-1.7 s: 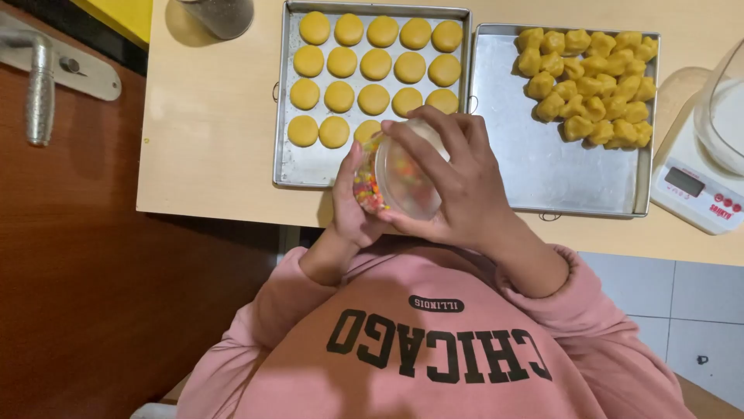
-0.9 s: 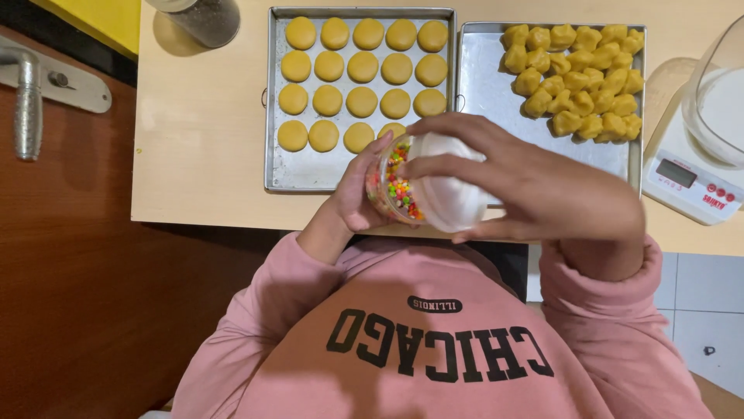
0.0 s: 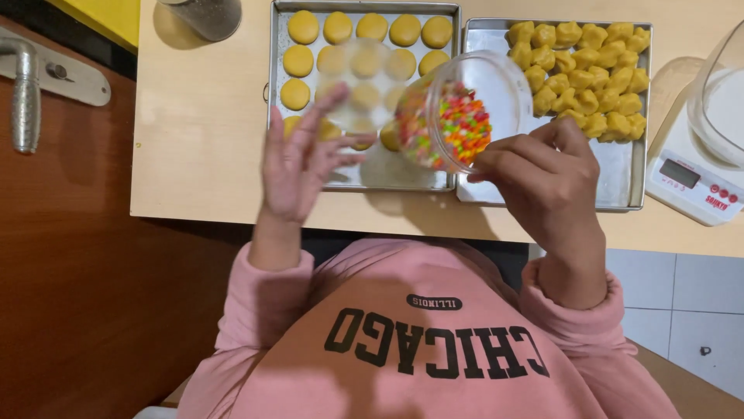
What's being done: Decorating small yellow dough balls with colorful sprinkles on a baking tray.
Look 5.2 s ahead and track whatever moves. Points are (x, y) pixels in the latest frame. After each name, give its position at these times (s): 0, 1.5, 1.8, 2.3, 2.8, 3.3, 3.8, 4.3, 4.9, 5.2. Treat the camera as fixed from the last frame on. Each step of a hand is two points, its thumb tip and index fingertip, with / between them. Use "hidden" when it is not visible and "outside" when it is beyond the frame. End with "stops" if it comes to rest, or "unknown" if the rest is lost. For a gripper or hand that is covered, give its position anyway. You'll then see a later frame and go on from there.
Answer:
clear plastic jar of sprinkles: (459, 116) (491, 77) (516, 75) (450, 15) (365, 75) (304, 139) (360, 139) (392, 138) (454, 147) (468, 151)
clear round jar lid: (362, 86) (221, 101) stops
metal baking tray with flattened dough rounds: (364, 95) (365, 98) (359, 120) (364, 135) stops
left hand: (268, 112)/(341, 88) (267, 137)/(269, 110) (259, 154)/(263, 130) (268, 174)/(268, 150) (257, 152)/(247, 124) (347, 175)/(267, 101) (387, 171)/(339, 94) (413, 175)/(373, 96) (464, 191)/(444, 107) (472, 194)/(459, 111)
right hand: (467, 167)/(470, 170) (493, 115)/(505, 120) (517, 109)/(523, 118) (480, 14)/(479, 17) (381, 105)/(382, 116) (335, 208)/(325, 170) (355, 172)/(344, 158) (400, 147)/(390, 150) (452, 143)/(446, 143) (499, 150)/(463, 163)

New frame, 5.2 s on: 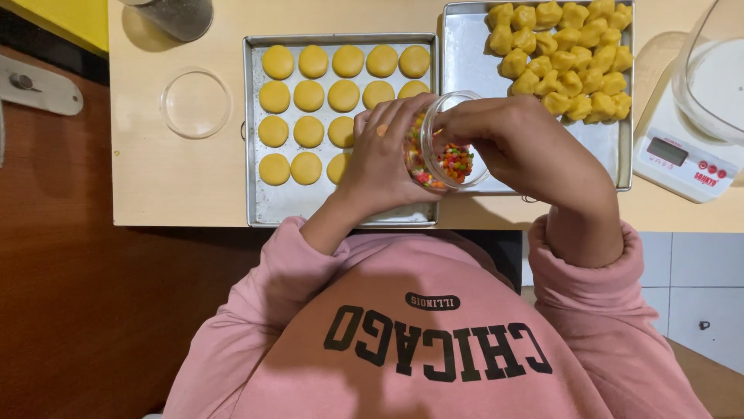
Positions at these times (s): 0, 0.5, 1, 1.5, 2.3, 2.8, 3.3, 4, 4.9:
clear plastic jar of sprinkles: (448, 142) (450, 145) (542, 156) (559, 156) (588, 155) (599, 152) (582, 144) (500, 102) (450, 67)
clear round jar lid: (195, 104) (195, 104) (195, 104) (195, 104) (195, 104) (195, 104) (195, 104) (197, 101) (432, 136)
left hand: (455, 186)/(436, 102) (458, 190)/(431, 101) (392, 139)/(381, 89) (181, 128)/(157, 100) (430, 168)/(457, 176) (468, 163)/(467, 171) (380, 113)/(394, 92) (231, 122)/(143, 66) (449, 174)/(383, 63)
right hand: (477, 140)/(440, 155) (476, 129)/(492, 89) (584, 143)/(581, 122) (601, 149)/(607, 136) (634, 142)/(647, 139) (642, 142)/(655, 139) (627, 129)/(635, 127) (543, 93)/(554, 85) (511, 86)/(499, 59)

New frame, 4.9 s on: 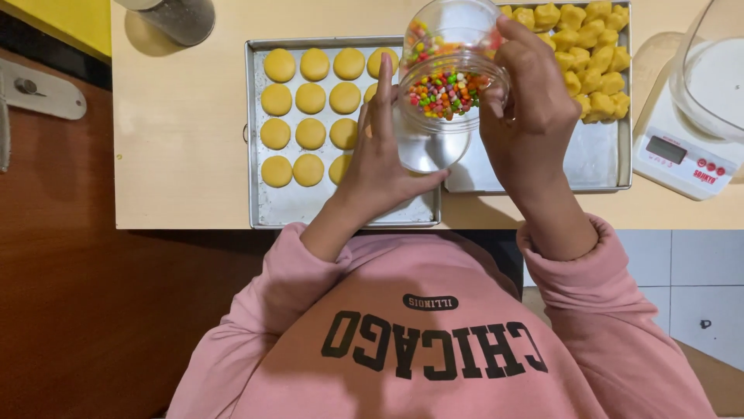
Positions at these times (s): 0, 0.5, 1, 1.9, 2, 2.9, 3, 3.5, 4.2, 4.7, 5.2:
clear plastic jar of sprinkles: (451, 64) (454, 67) (461, 64) (468, 62) (464, 52) (186, 103) stops
clear round jar lid: (432, 134) (438, 130) (442, 133) (439, 135) (433, 136) (276, 188) (282, 184) (461, 146) (477, 147) stops
left hand: (450, 172)/(383, 62) (458, 166)/(389, 56) (459, 168)/(394, 54) (457, 169)/(395, 61) (453, 172)/(389, 64) (314, 213)/(211, 150) (321, 209)/(218, 144) (458, 197)/(410, 88) (236, 145)/(241, 130) (226, 135)/(234, 129) (355, 168)/(362, 153)
right hand: (511, 83)/(498, 56) (503, 78)/(495, 71) (517, 80)/(504, 67) (521, 64)/(519, 28) (520, 53)/(530, 11) (192, 82)/(204, 57) (219, 73)/(222, 45) (492, 123)/(483, 106) (505, 141)/(502, 131) (484, 157)/(481, 151) (455, 152)/(458, 147)

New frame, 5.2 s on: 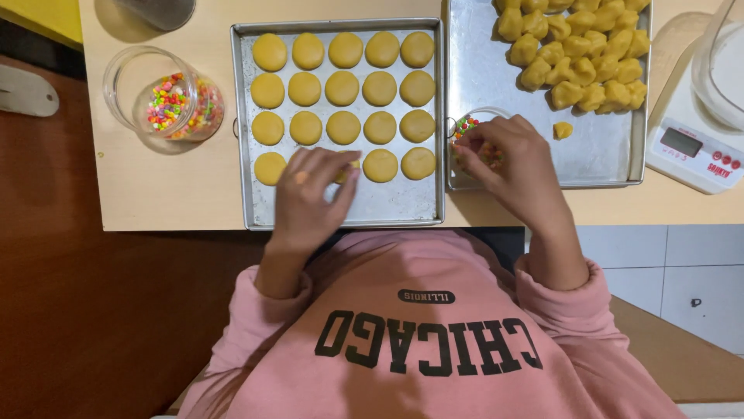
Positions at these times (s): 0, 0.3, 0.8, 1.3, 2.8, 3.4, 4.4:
left hand: (355, 169)/(362, 154) (393, 172)/(397, 162) (388, 171)/(394, 163) (385, 172)/(393, 162) (452, 156)/(469, 144) (449, 152)/(462, 141) (457, 155)/(472, 143)
right hand: (460, 150)/(464, 144) (428, 160)/(425, 157) (428, 159)/(424, 156) (427, 155)/(426, 154) (496, 155)/(493, 150) (495, 144)/(492, 138) (500, 135)/(503, 134)

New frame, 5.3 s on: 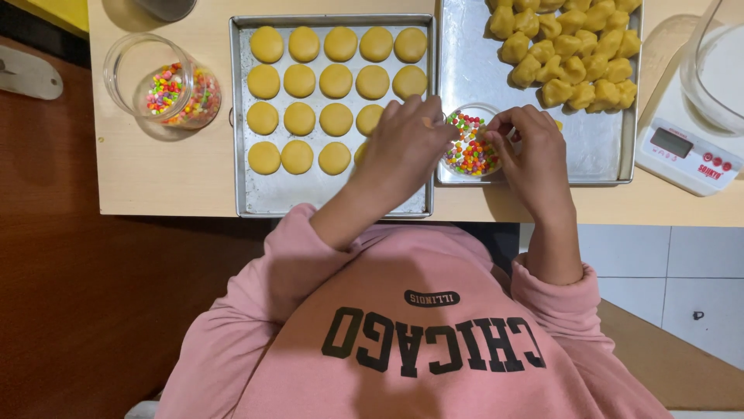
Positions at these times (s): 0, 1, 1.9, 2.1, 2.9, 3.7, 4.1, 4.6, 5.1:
left hand: (443, 143)/(452, 140) (449, 147)/(466, 138) (404, 136)/(404, 132) (397, 154)/(399, 152) (394, 162)/(406, 161) (385, 170)/(402, 163) (385, 172)/(403, 165) (387, 173)/(405, 167) (384, 164)/(399, 152)
right hand: (487, 131)/(492, 132) (491, 133)/(495, 133) (448, 150)/(450, 145) (421, 161)/(422, 157) (422, 160)/(420, 156) (449, 172)/(425, 160) stops

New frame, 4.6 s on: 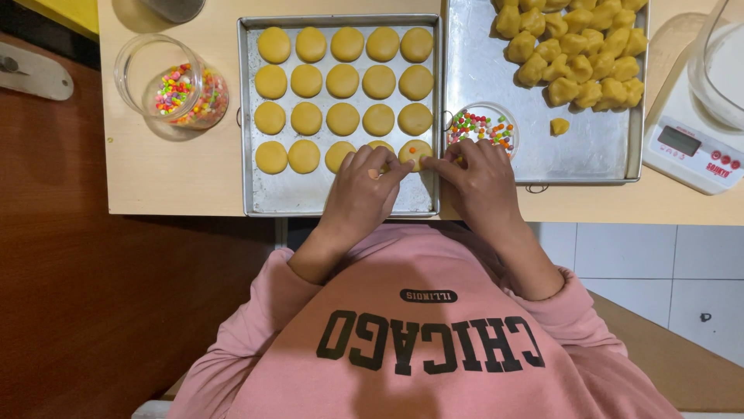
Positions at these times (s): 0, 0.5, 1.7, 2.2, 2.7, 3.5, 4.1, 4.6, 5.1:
left hand: (393, 171)/(411, 166) (390, 162)/(406, 151) (390, 167)/(407, 156) (393, 167)/(410, 155) (383, 160)/(401, 149) (392, 175)/(413, 163) (452, 146)/(463, 140) (453, 150)/(463, 141) (456, 148)/(469, 137)
right hand: (456, 171)/(430, 163) (456, 168)/(428, 159) (432, 159)/(414, 149) (433, 157)/(418, 150) (435, 159)/(420, 151) (456, 155)/(427, 158) (485, 151)/(484, 143) (484, 156)/(485, 148) (493, 143)/(493, 141)

